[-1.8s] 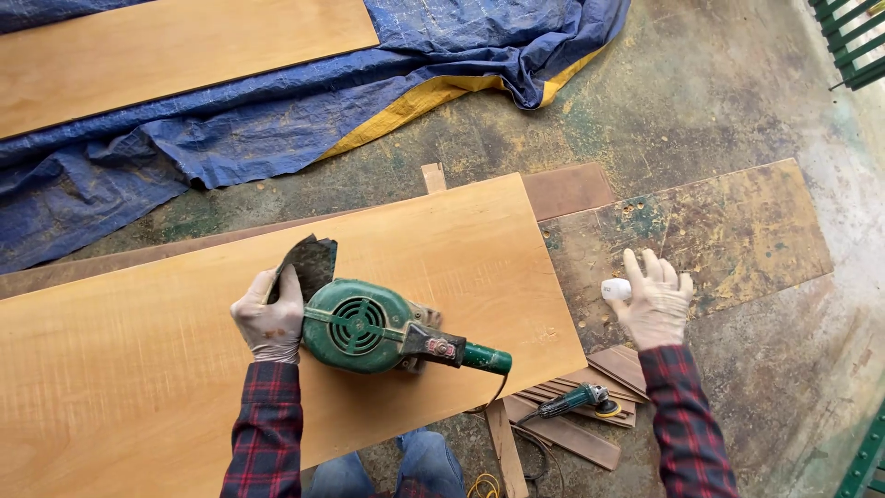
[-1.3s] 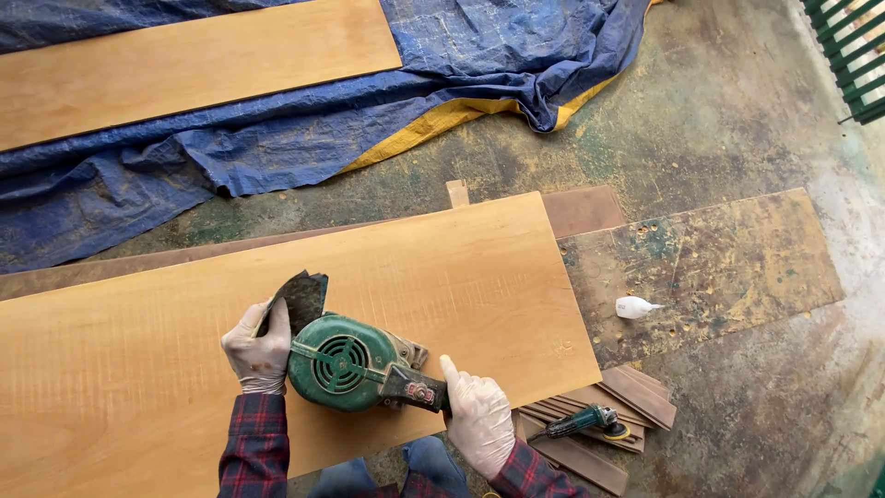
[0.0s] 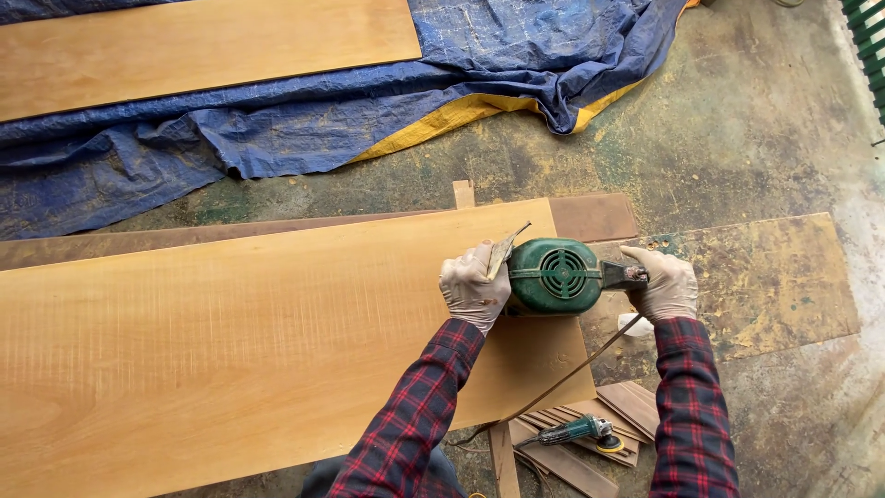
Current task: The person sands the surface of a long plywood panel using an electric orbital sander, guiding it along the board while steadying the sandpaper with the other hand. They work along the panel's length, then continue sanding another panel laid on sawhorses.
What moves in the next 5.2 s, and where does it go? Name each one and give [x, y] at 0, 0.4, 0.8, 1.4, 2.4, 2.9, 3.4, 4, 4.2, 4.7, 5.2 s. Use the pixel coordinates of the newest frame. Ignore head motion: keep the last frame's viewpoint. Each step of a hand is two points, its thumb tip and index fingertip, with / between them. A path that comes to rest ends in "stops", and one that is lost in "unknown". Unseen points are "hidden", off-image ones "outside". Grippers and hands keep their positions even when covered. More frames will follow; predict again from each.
green electric sander: [557, 277] [567, 277] [558, 282] [464, 281] [295, 302] [235, 334] [247, 339] [352, 311] [391, 302] [334, 343] [224, 414]
dark worn sandpaper piece: [503, 249] [514, 256] [498, 262] [396, 258] [221, 265] [157, 292] [162, 301] [276, 276] [312, 272] [255, 308] [138, 372]
left hand: [499, 255]/[497, 253] [510, 262]/[505, 264] [496, 267]/[483, 275] [389, 264]/[385, 269] [208, 270]/[208, 271] [138, 302]/[139, 306] [142, 314]/[147, 317] [263, 287]/[263, 286] [299, 281]/[300, 283] [243, 319]/[242, 320] [114, 390]/[122, 390]
right hand: [622, 270]/[624, 247] [630, 263]/[624, 245] [616, 281]/[617, 254] [521, 295]/[524, 254] [364, 317]/[368, 283] [314, 333]/[315, 305] [333, 332]/[330, 307] [427, 310]/[425, 282] [459, 306]/[460, 279] [407, 341]/[408, 313] [320, 393]/[312, 372]

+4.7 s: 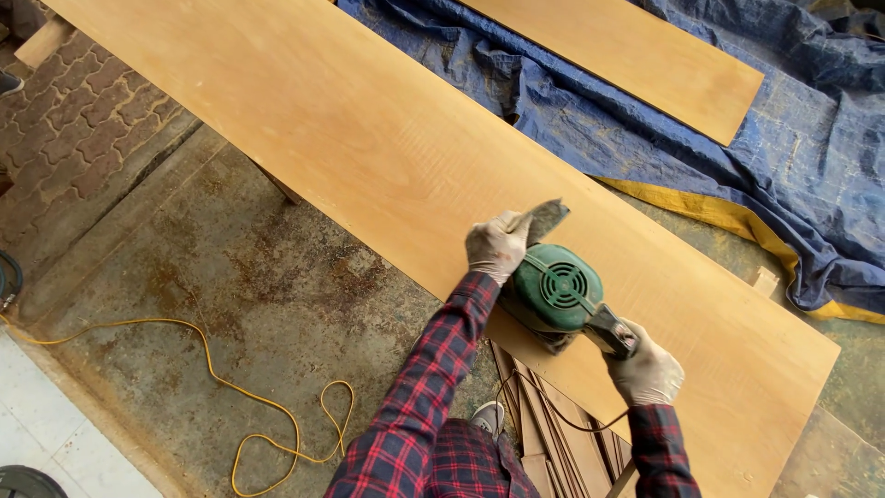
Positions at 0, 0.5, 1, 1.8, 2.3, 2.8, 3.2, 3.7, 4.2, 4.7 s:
green electric sander: [559, 290] [458, 265] [477, 283] [608, 356] [610, 350] [545, 309] [481, 274] [439, 255] [468, 278] [527, 318]
dark worn sandpaper piece: [543, 219] [443, 193] [461, 213] [597, 283] [600, 279] [535, 237] [468, 204] [423, 184] [454, 208] [525, 245]
left hand: [532, 218]/[524, 219] [427, 190]/[421, 194] [448, 208]/[440, 211] [585, 281]/[574, 281] [590, 277]/[578, 277] [524, 233]/[516, 234] [455, 199]/[451, 205] [409, 180]/[398, 185] [441, 203]/[434, 209] [515, 238]/[504, 242]
right hand: [602, 340]/[622, 321] [522, 313]/[532, 295] [532, 341]/[545, 319] [651, 414]/[670, 394] [646, 408]/[671, 391] [592, 365]/[609, 349] [531, 327]/[547, 311] [498, 304]/[509, 284] [525, 329]/[539, 311] [577, 376]/[596, 362]

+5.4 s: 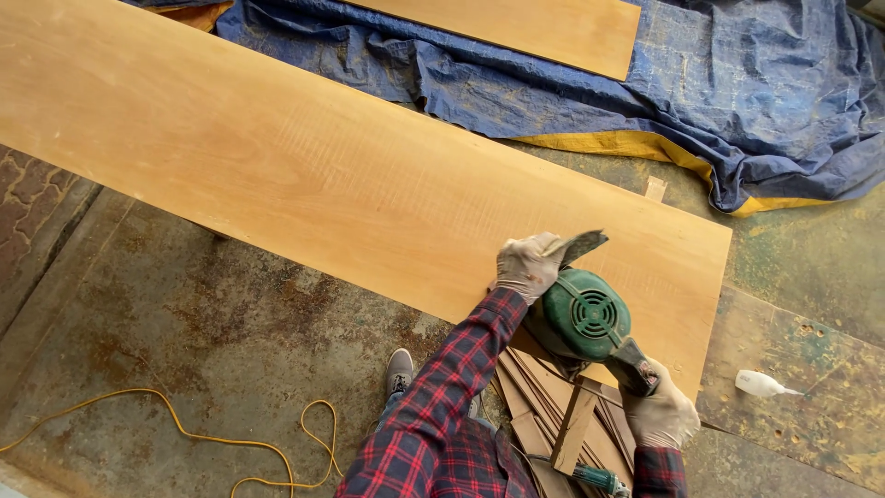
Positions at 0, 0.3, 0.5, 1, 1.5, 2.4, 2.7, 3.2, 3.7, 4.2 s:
green electric sander: [586, 317] [608, 316] [595, 310] [559, 314] [641, 344] [742, 386] [748, 368] [729, 310] [723, 327] [746, 409]
dark worn sandpaper piece: [581, 246] [605, 245] [600, 239] [595, 250] [681, 282] [799, 328] [804, 310] [781, 252] [773, 268] [809, 353]
left hand: [571, 242]/[558, 243] [594, 241]/[580, 245] [591, 233]/[581, 231] [588, 241]/[580, 234] [674, 273]/[665, 267] [792, 317]/[781, 311] [798, 301]/[786, 295] [778, 242]/[767, 234] [768, 258]/[760, 249] [808, 345]/[789, 334]
right hand: [628, 371]/[644, 355] [637, 374]/[665, 362] [611, 375]/[645, 366] [546, 394]/[576, 387] [627, 420]/[658, 413] [708, 456]/[736, 464] [713, 437]/[742, 448] [703, 382]/[735, 386] [694, 401]/[724, 405] [701, 477]/[728, 494]

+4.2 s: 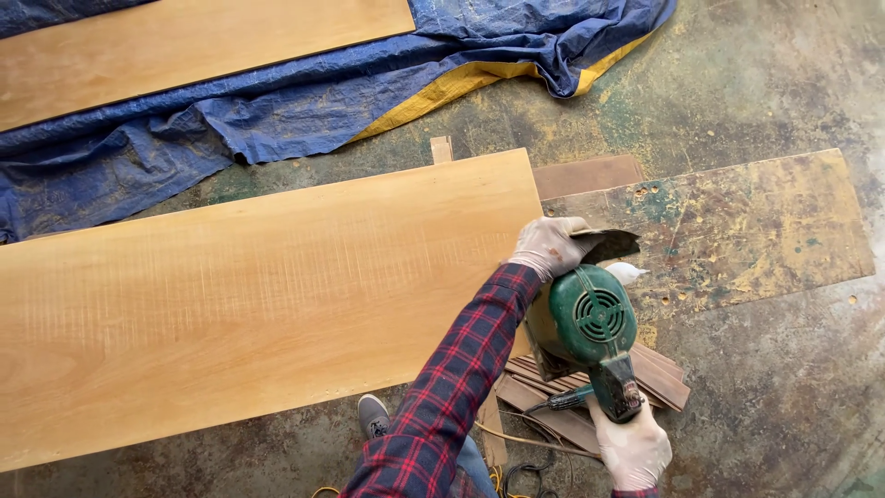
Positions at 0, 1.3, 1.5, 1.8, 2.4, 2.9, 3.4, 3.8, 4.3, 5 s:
green electric sander: [592, 318] [436, 222] [399, 228] [334, 243] [330, 253] [418, 233] [477, 228] [474, 212] [394, 214] [320, 236]
dark worn sandpaper piece: [608, 245] [404, 157] [363, 166] [296, 184] [290, 197] [370, 179] [423, 174] [401, 171] [314, 179] [233, 200]
left hand: [602, 240]/[591, 234] [390, 152]/[387, 153] [348, 163]/[347, 167] [282, 185]/[281, 189] [271, 197]/[269, 200] [358, 178]/[357, 188] [414, 178]/[410, 184] [390, 176]/[391, 185] [306, 184]/[308, 193] [223, 205]/[227, 212]
right hand: [588, 397]/[621, 396] [494, 271]/[510, 254] [460, 270]/[473, 253] [403, 275]/[407, 253] [406, 271]/[406, 254] [492, 254]/[494, 235] [544, 250]/[547, 226] [545, 235]/[535, 222] [470, 228]/[475, 205] [402, 248]/[405, 223]

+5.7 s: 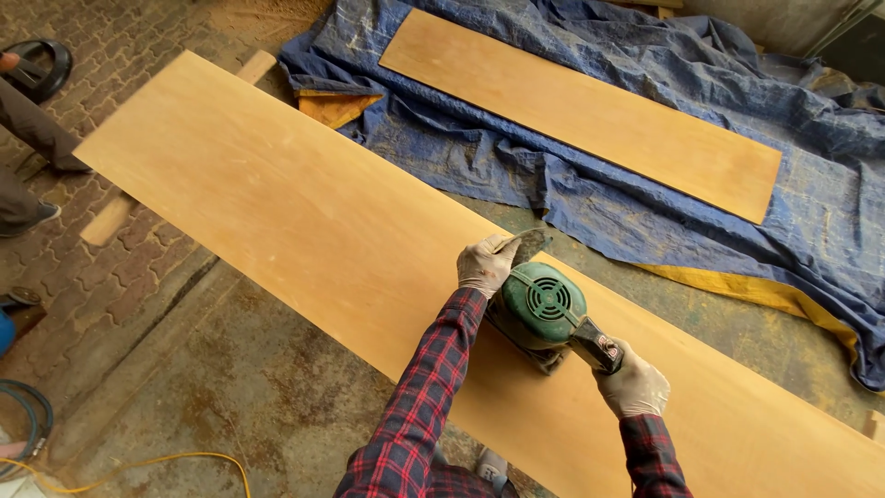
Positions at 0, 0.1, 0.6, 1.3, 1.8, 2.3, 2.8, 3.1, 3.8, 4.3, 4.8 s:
green electric sander: [545, 306] [526, 296] [489, 277] [562, 317] [614, 358] [620, 365] [606, 356] [590, 354] [566, 357] [558, 340] [535, 324]
dark worn sandpaper piece: [527, 243] [510, 234] [473, 218] [558, 255] [611, 294] [616, 299] [599, 293] [585, 290] [553, 295] [548, 278] [526, 263]
left hand: [520, 240]/[515, 241] [501, 231]/[496, 232] [464, 211]/[461, 215] [551, 247]/[542, 252] [607, 290]/[594, 291] [608, 296]/[600, 294] [591, 288]/[583, 288] [576, 286]/[566, 288] [544, 292]/[534, 293] [538, 274]/[530, 276] [516, 257]/[510, 259]
right hand: [595, 359]/[606, 341] [574, 350]/[586, 331] [534, 332]/[547, 317] [603, 380]/[619, 367] [658, 425]/[676, 410] [659, 429]/[679, 413] [649, 419]/[668, 400] [636, 415]/[653, 392] [619, 414]/[631, 387] [607, 402]/[620, 374] [583, 381]/[597, 356]

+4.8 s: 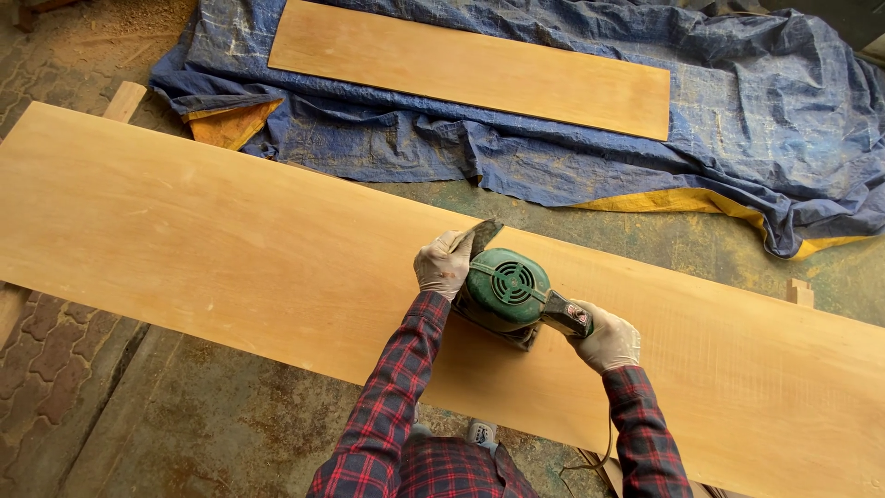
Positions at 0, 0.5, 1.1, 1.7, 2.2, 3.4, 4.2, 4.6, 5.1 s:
green electric sander: [507, 290] [491, 287] [475, 290] [480, 298] [482, 305] [460, 338] [543, 305] [584, 299] [623, 297]
dark worn sandpaper piece: [483, 235] [465, 234] [446, 235] [449, 245] [447, 253] [425, 289] [506, 255] [549, 249] [590, 246]
left hand: [472, 233]/[466, 236] [455, 232]/[449, 235] [435, 235]/[428, 236] [439, 244]/[432, 247] [433, 256]/[426, 257] [411, 291]/[407, 292] [496, 256]/[487, 259] [539, 248]/[529, 252] [582, 246]/[569, 247]
right hand: [565, 329]/[571, 302] [551, 324]/[556, 298] [532, 325]/[540, 297] [543, 333]/[546, 303] [544, 337]/[549, 312] [531, 365]/[532, 337] [608, 327]/[608, 304] [648, 323]/[648, 299] [684, 323]/[688, 300]

